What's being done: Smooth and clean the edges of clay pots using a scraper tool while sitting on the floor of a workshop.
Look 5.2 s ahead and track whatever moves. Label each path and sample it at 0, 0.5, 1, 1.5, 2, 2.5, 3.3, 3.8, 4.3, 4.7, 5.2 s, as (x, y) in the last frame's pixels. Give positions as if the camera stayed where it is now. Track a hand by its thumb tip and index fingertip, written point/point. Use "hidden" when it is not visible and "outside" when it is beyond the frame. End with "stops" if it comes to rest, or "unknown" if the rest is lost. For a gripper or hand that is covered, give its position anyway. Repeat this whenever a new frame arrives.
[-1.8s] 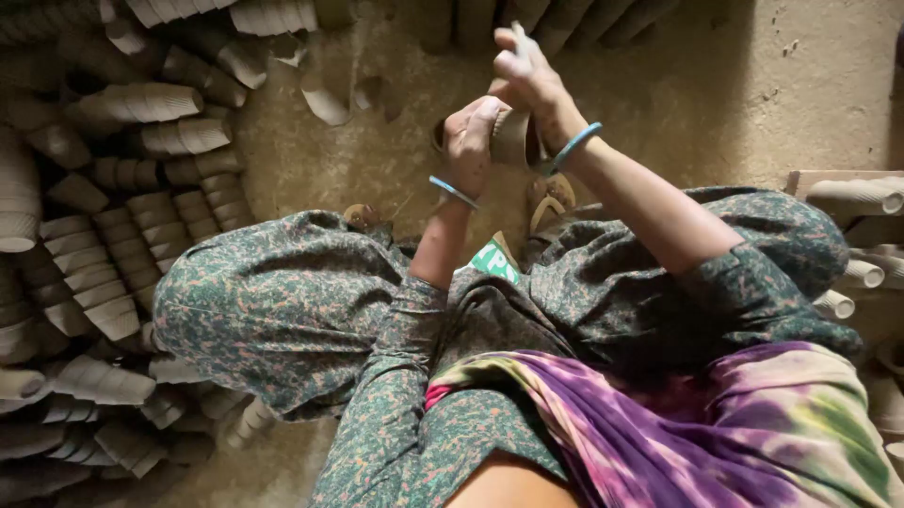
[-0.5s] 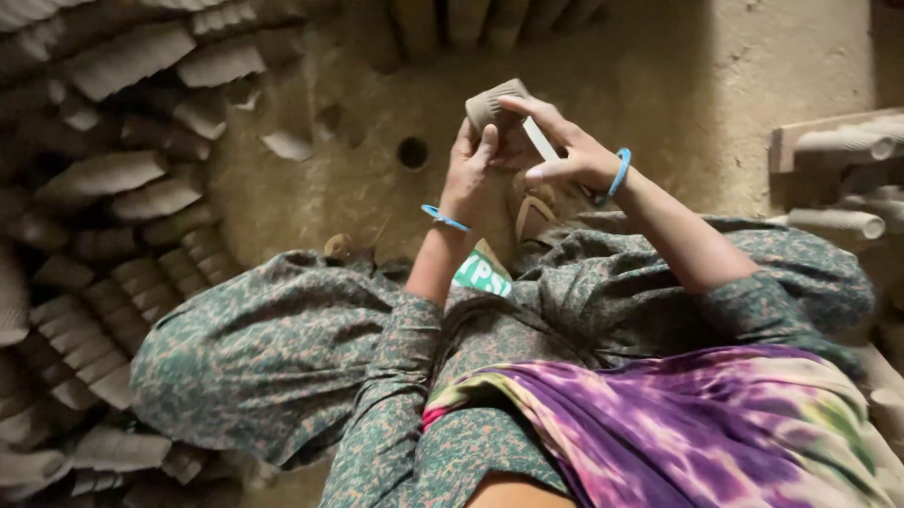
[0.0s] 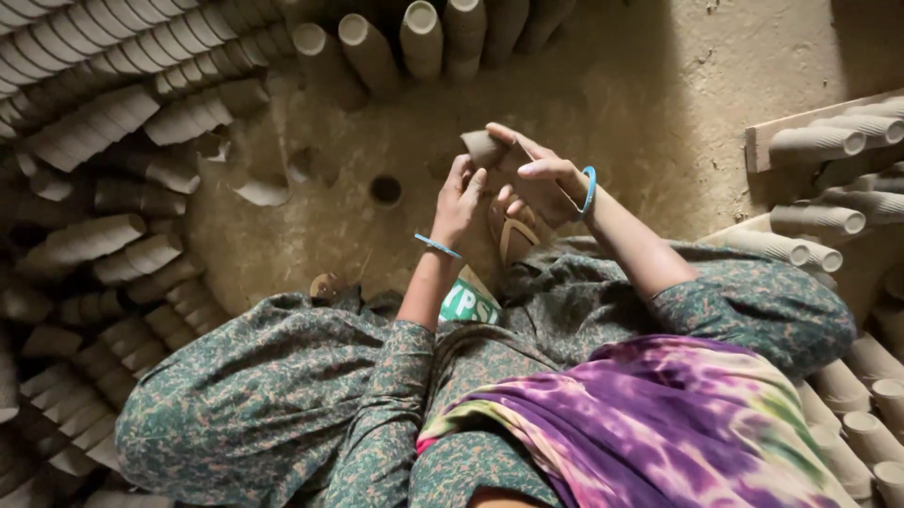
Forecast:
flat metal scraper: (548, 190) (568, 79) (569, 77) (556, 141) (403, 204) (440, 232) (509, 204) (584, 68) (578, 47) (590, 49) (599, 63)
small clay cup: (384, 189) (384, 189) (379, 207) (369, 190) (395, 241) (384, 221) (459, 156) (605, 28) hidden hidden hidden
small clay cup: hidden hidden hidden hidden hidden hidden (384, 195) (384, 195) (381, 202) (376, 208) (368, 202)
left hand: (485, 172)/(483, 164) (411, 226)/(363, 174) (399, 224)/(359, 207) (346, 193)/(367, 171) (408, 193)/(428, 197) (368, 194)/(383, 187) (467, 172)/(464, 151) (406, 197)/(360, 162) (403, 221)/(362, 187) (399, 212)/(360, 199) (385, 203)/(362, 197)
right hand: (527, 173)/(488, 132) (559, 101)/(575, 33) (569, 97)/(577, 59) (562, 91)/(596, 61) (392, 236)/(374, 171) (423, 173)/(400, 184) (515, 192)/(483, 131) (560, 81)/(593, 13) (583, 72)/(581, 11) (578, 60)/(600, 6) (584, 70)/(608, 18)

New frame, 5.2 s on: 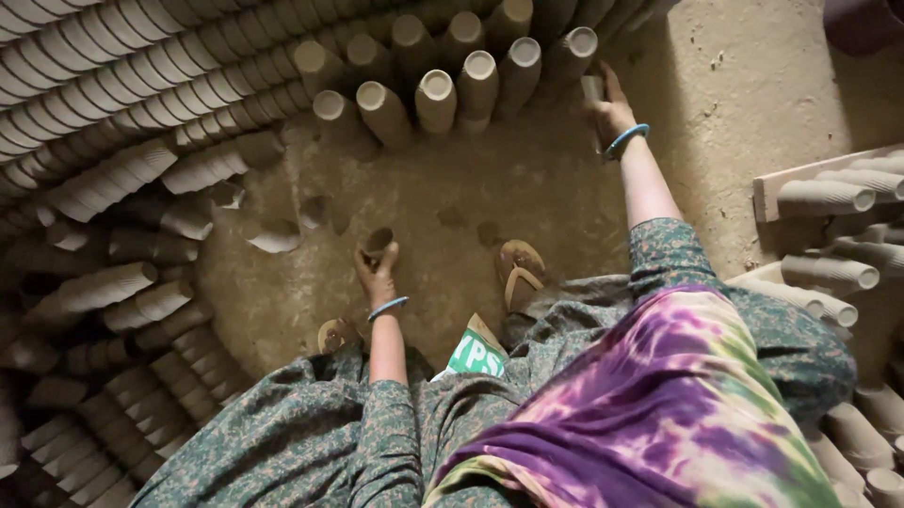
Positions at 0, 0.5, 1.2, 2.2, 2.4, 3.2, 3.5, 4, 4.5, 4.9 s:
flat metal scraper: (593, 99) (529, 177) (406, 214) (404, 281) (396, 235) (477, 227) (481, 236) (505, 246) (531, 219) (598, 69)
small clay cup: (376, 246) (397, 242) (425, 263) (425, 272) (421, 262) (403, 217) (434, 213) (457, 206) (505, 196) (583, 56)
left hand: (393, 245)/(370, 239) (361, 229)/(392, 232) (402, 238)/(415, 237) (412, 232)/(421, 222) (419, 238)/(428, 231) (378, 226)/(377, 205) (410, 219)/(440, 206) (451, 221)/(459, 207) (496, 225)/(483, 202) (449, 215)/(447, 205)
right hand: (579, 107)/(598, 57) (495, 165)/(532, 95) (381, 225)/(375, 180) (399, 329)/(366, 268) (382, 270)/(376, 200) (451, 242)/(469, 181) (465, 242)/(461, 198) (482, 216)/(486, 185) (511, 192)/(518, 176) (578, 60)/(616, 29)

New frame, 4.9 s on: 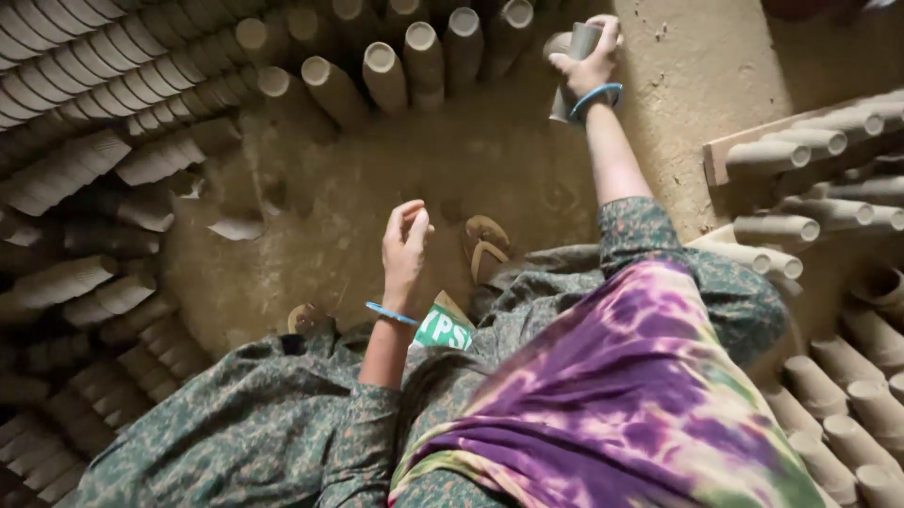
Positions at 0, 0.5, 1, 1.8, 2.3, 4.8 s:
flat metal scraper: (576, 63) (570, 17) (569, 46) (578, 49) (578, 52) outside
left hand: (424, 215)/(422, 204) (423, 223)/(420, 215) (419, 224)/(418, 216) (410, 222)/(410, 215) (404, 224)/(405, 218) (331, 220)/(265, 232)
right hand: (556, 53)/(594, 22) (555, 33)/outside (556, 29)/(612, 7) (569, 24)/(617, 29) (573, 24)/(623, 28) (589, 34)/outside

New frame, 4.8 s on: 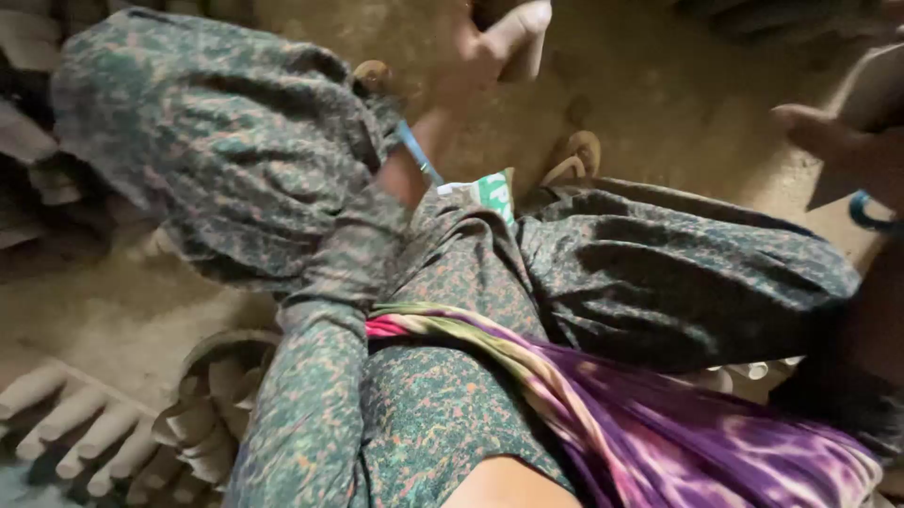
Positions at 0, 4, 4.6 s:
flat metal scraper: (864, 120) (818, 113) (816, 141)
small clay cup: (517, 40) (514, 77) (514, 77)
stack of nested clay cups: hidden (10, 193) (377, 29)
left hand: (512, 36)/outside (19, 228)/(55, 167) outside
right hand: (801, 136)/(841, 131) (801, 112)/(790, 95) (755, 139)/(800, 122)

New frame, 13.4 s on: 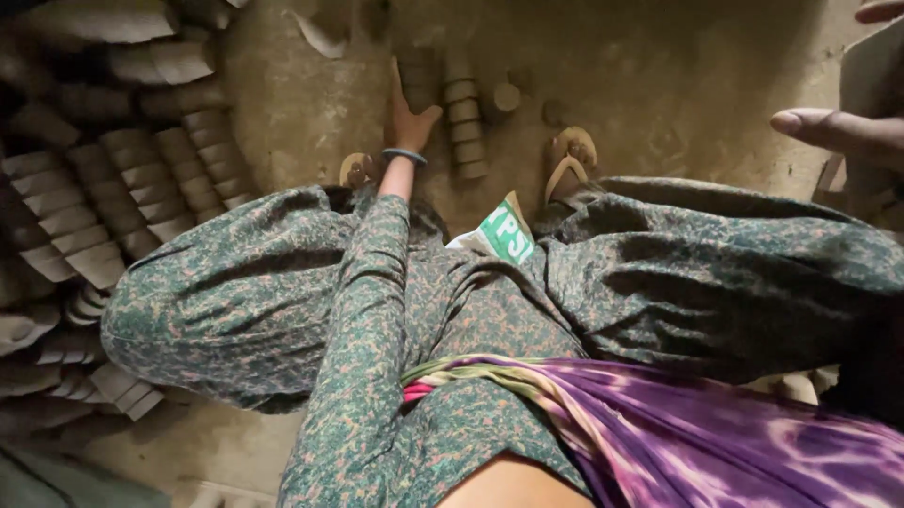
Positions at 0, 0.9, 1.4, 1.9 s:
flat metal scraper: (873, 99) (772, 24) outside hidden
small clay cup: (501, 99) (483, 94) (484, 23) (510, 52)
stack of nested clay cups: (420, 92) hidden hidden (407, 57)
left hand: (438, 107)/(390, 58) (489, 113)/(497, 85) outside/(464, 21) (502, 57)/(502, 19)
right hand: (862, 85)/(844, 107) (712, 96)/outside (671, 73)/outside outside

